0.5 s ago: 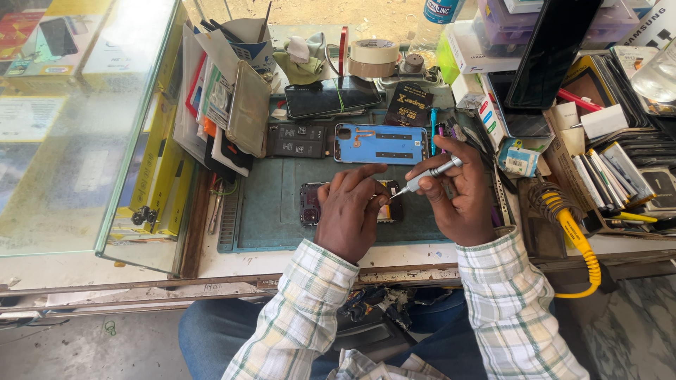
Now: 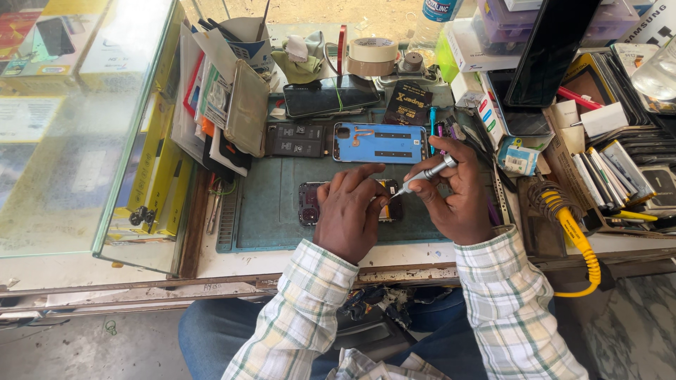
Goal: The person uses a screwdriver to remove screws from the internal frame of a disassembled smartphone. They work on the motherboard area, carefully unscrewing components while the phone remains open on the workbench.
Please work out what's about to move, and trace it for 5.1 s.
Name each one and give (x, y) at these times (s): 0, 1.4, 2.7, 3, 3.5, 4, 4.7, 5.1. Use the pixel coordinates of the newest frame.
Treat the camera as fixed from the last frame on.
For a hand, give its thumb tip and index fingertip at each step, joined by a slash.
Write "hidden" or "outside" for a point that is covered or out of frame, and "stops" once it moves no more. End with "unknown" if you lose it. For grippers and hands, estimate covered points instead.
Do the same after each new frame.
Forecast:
silver precision screwdriver: (425, 176) (410, 176) (401, 174) (399, 175) (401, 176) (408, 171) (427, 169) (422, 175)
left hand: (382, 200)/(383, 198) (370, 197)/(381, 180) (385, 216)/(386, 209) (384, 213)/(384, 209) (383, 213)/(384, 207) (382, 205)/(381, 200) stops
right hand: (411, 187)/(433, 140) (397, 186)/(406, 145) (393, 184)/(397, 150) (391, 185)/(396, 147) (392, 187)/(393, 148) (394, 182)/(406, 138) (415, 176)/(441, 132) (414, 184)/(434, 136)

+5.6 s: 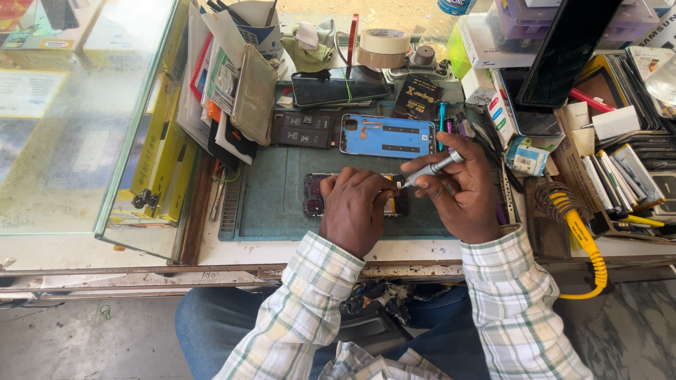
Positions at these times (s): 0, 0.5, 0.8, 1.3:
silver precision screwdriver: (431, 170) (426, 171) (419, 163) (325, 124)
left hand: (387, 193)/(392, 190) (388, 191)/(393, 183) (308, 175)/(314, 165) (291, 192)/(287, 180)
right hand: (421, 181)/(440, 132) (418, 182)/(436, 136) (408, 172)/(422, 125) (319, 140)/(308, 92)

